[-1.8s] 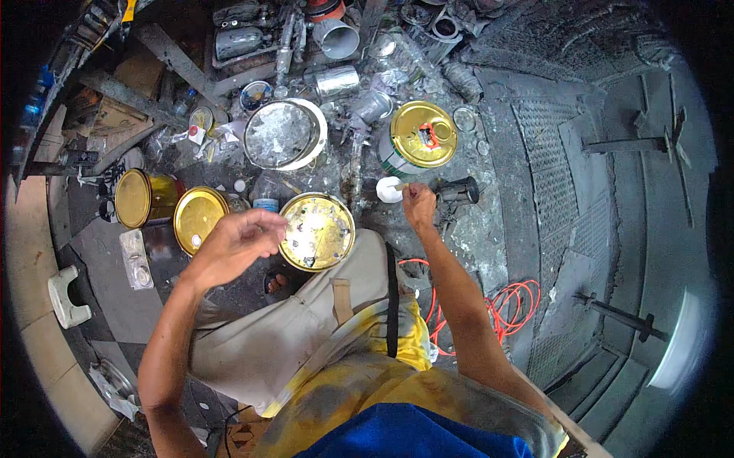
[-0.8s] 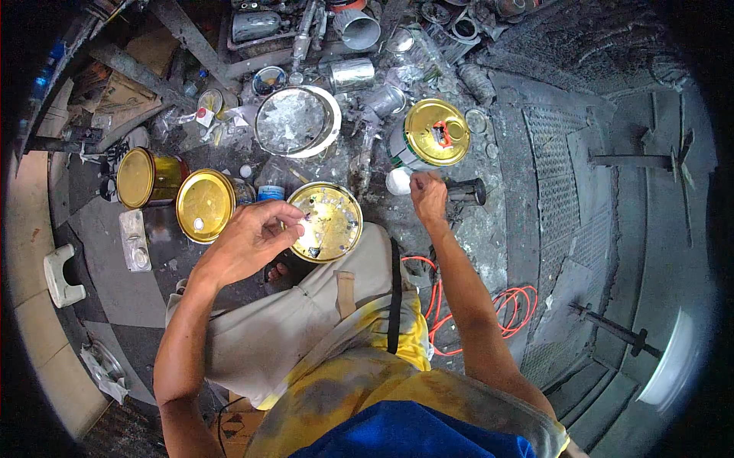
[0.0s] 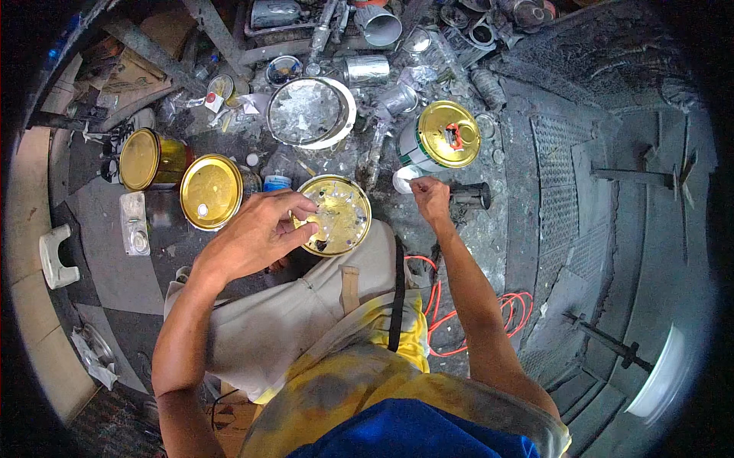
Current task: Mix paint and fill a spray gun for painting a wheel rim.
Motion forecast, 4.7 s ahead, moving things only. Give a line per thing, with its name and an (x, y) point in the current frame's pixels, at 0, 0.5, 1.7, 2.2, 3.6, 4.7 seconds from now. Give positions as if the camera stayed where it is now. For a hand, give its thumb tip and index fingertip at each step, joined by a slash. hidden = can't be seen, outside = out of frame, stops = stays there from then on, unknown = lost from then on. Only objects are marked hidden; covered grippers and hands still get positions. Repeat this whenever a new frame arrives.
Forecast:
small cup of white paint: (405, 180) (405, 180) (405, 180) (405, 180) (405, 180) (423, 180)
flat stirring stick: (409, 181) (420, 181) (419, 180) (409, 181) (419, 179) (460, 171)
left hand: (314, 230)/(308, 214) (313, 231)/(309, 215) (314, 238)/(312, 221) (307, 237)/(305, 217) (312, 234)/(310, 217) (407, 176)/(398, 177)
right hand: (416, 185)/(418, 184) (428, 186)/(429, 184) (426, 184)/(428, 184) (415, 183)/(417, 181) (425, 179)/(428, 182) (468, 185)/(472, 181)

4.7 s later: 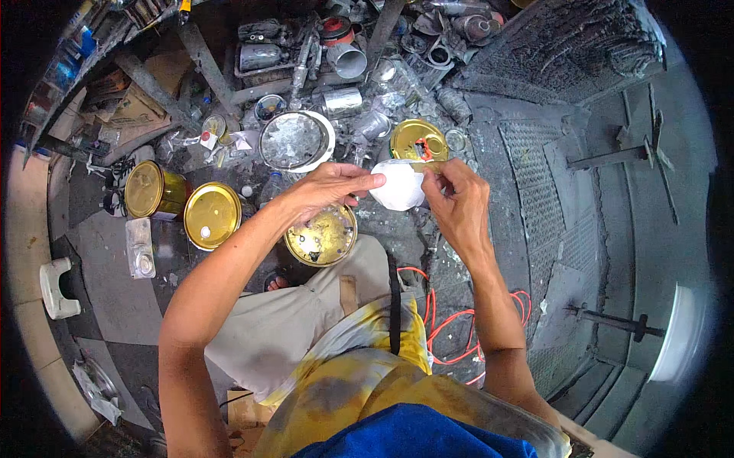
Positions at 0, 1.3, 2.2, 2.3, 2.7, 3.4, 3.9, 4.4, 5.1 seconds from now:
small cup of white paint: (397, 185) (380, 174) (381, 174) (383, 170) (382, 162) (377, 182) (378, 176) stops
flat stirring stick: (422, 167) (382, 188) (398, 176) (405, 159) (392, 178) (383, 170) (378, 180) (388, 181) (376, 173)
left hand: (380, 178)/(375, 186) (363, 168)/(362, 179) (365, 166)/(361, 182) (365, 165)/(363, 177) (361, 159)/(358, 169) (362, 166)/(362, 190) (364, 168)/(359, 185) (359, 162)/(355, 180) (361, 165)/(357, 179)
right hand: (431, 177)/(434, 174) (397, 195)/(401, 190) (406, 179)/(412, 177) (415, 162)/(421, 160) (405, 186)/(410, 179) (394, 172)/(398, 172) (392, 183)/(396, 177) (402, 183)/(409, 179) (392, 180)/(399, 176)

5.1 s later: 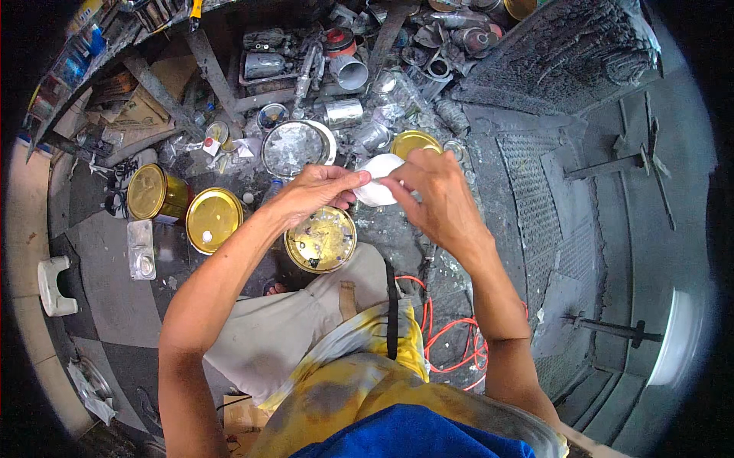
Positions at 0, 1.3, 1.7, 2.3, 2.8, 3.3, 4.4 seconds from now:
small cup of white paint: (378, 180) (380, 175) (386, 185) (390, 207) (393, 210) (400, 205) (390, 214)
flat stirring stick: (378, 181) (441, 166) (395, 203) (405, 184) (410, 194) (419, 198) (402, 211)
left hand: (364, 173)/(359, 186) (362, 175)/(360, 177) (369, 178)/(363, 194) (378, 194)/(369, 214) (381, 196)/(373, 216) (384, 191)/(376, 212) (303, 252)/(292, 214)
right hand: (394, 188)/(401, 185) (470, 179)/(476, 173) (411, 200)/(422, 199) (417, 184)/(430, 184) (424, 193)/(428, 195) (432, 203)/(429, 199) (408, 215)/(409, 215)

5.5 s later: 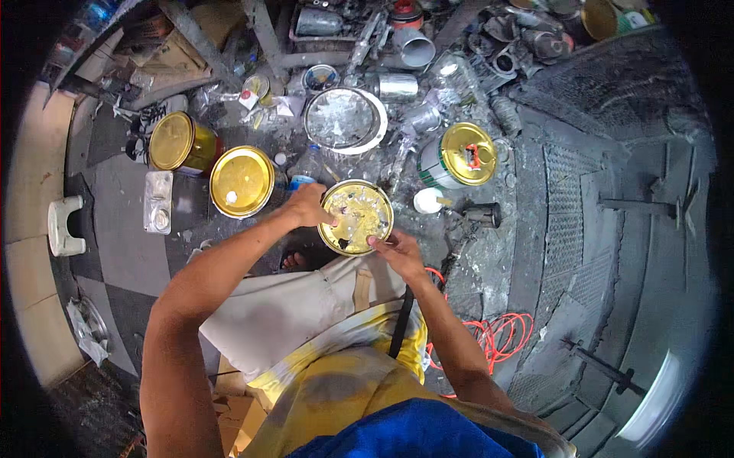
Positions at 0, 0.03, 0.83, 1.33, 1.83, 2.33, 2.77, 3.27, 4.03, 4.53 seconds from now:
gold paint can with stained lid: (356, 218) (354, 215) (356, 211) (349, 206) (343, 205) (250, 101) (241, 85) (253, 108) (263, 105) (263, 105)
spray gun with black cup: (477, 218) (477, 218) (477, 218) (477, 218) (477, 218) (477, 218) (477, 218) (477, 218) (477, 218) (495, 221)
left hand: (335, 221)/(324, 196) (334, 219)/(324, 194) (351, 181)/(330, 187) (329, 153)/(312, 180) (312, 129)/(307, 163) (217, 95)/(249, 121) (172, 114)/(187, 125) (179, 103)/(197, 116) (254, 49)/(271, 67) (243, 248)/(239, 244)
right hand: (372, 236)/(377, 228) (372, 233)/(378, 224) (381, 201)/(392, 186) (348, 243)/(352, 200) (349, 243)/(342, 197) (254, 117)/(253, 37) (233, 100)/(234, 57) (253, 136)/(255, 99) (455, 298)/(452, 299) (463, 238)/(465, 241)

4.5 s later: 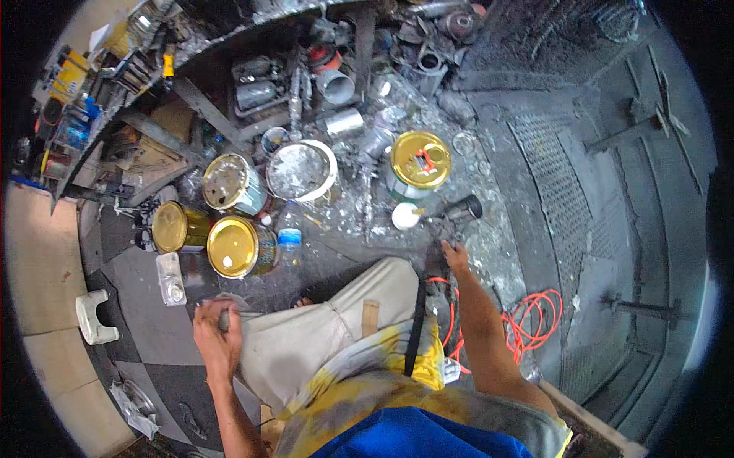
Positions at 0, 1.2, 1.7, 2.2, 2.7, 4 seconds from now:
spray gun with black cup: (459, 215) (549, 368) (540, 375) (511, 302) (461, 249) (458, 269)
left hand: (230, 309)/(227, 307) (498, 354)/(513, 338) (493, 362)/(505, 355) (432, 355)/(441, 308) (214, 349)/(204, 339) (230, 350)/(225, 332)
right hand: (442, 244)/(445, 246) (508, 366)/(527, 362) (477, 353)/(498, 343) (472, 314)/(466, 318) (435, 266)/(447, 267) (390, 290)/(396, 283)

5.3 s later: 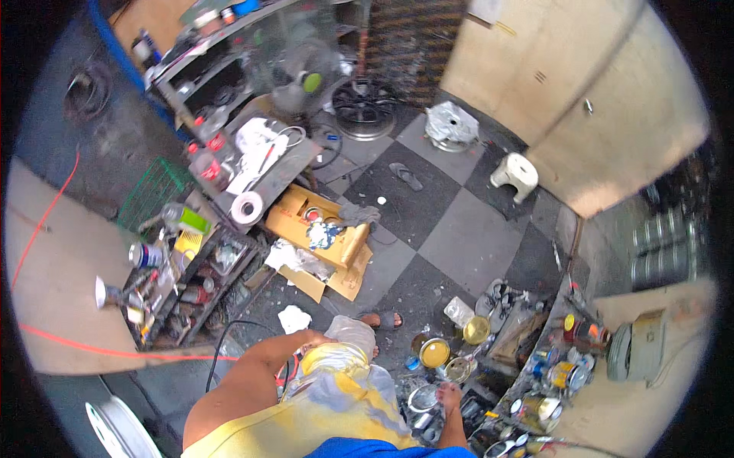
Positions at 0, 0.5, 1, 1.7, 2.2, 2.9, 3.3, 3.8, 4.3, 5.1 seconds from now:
stack of white paper strainers: (243, 179) (243, 179) (243, 179) (243, 179) (243, 179) (260, 184) (274, 183) (278, 191) (273, 202) (250, 169)
single white paper strainer: hidden hidden hidden hidden hidden hidden hidden hidden (284, 193) (323, 212)
left hand: (341, 347)/(336, 347) (328, 313)/(325, 313) (338, 350)/(335, 349) (281, 231)/(279, 232) (256, 200)/(253, 176) (263, 173)/(263, 180) (280, 183)/(283, 181) (282, 195)/(289, 194) (277, 198)/(289, 193) (261, 179)/(244, 163)
right hand: (445, 384)/(442, 385) (423, 370)/(422, 373) (414, 404)/(409, 405) (376, 403)/(386, 409) (363, 404)/(376, 413) (268, 205)/(272, 199) (274, 193)/(279, 196) (276, 202)/(283, 211) (278, 201)/(277, 209) (323, 228)/(327, 227)

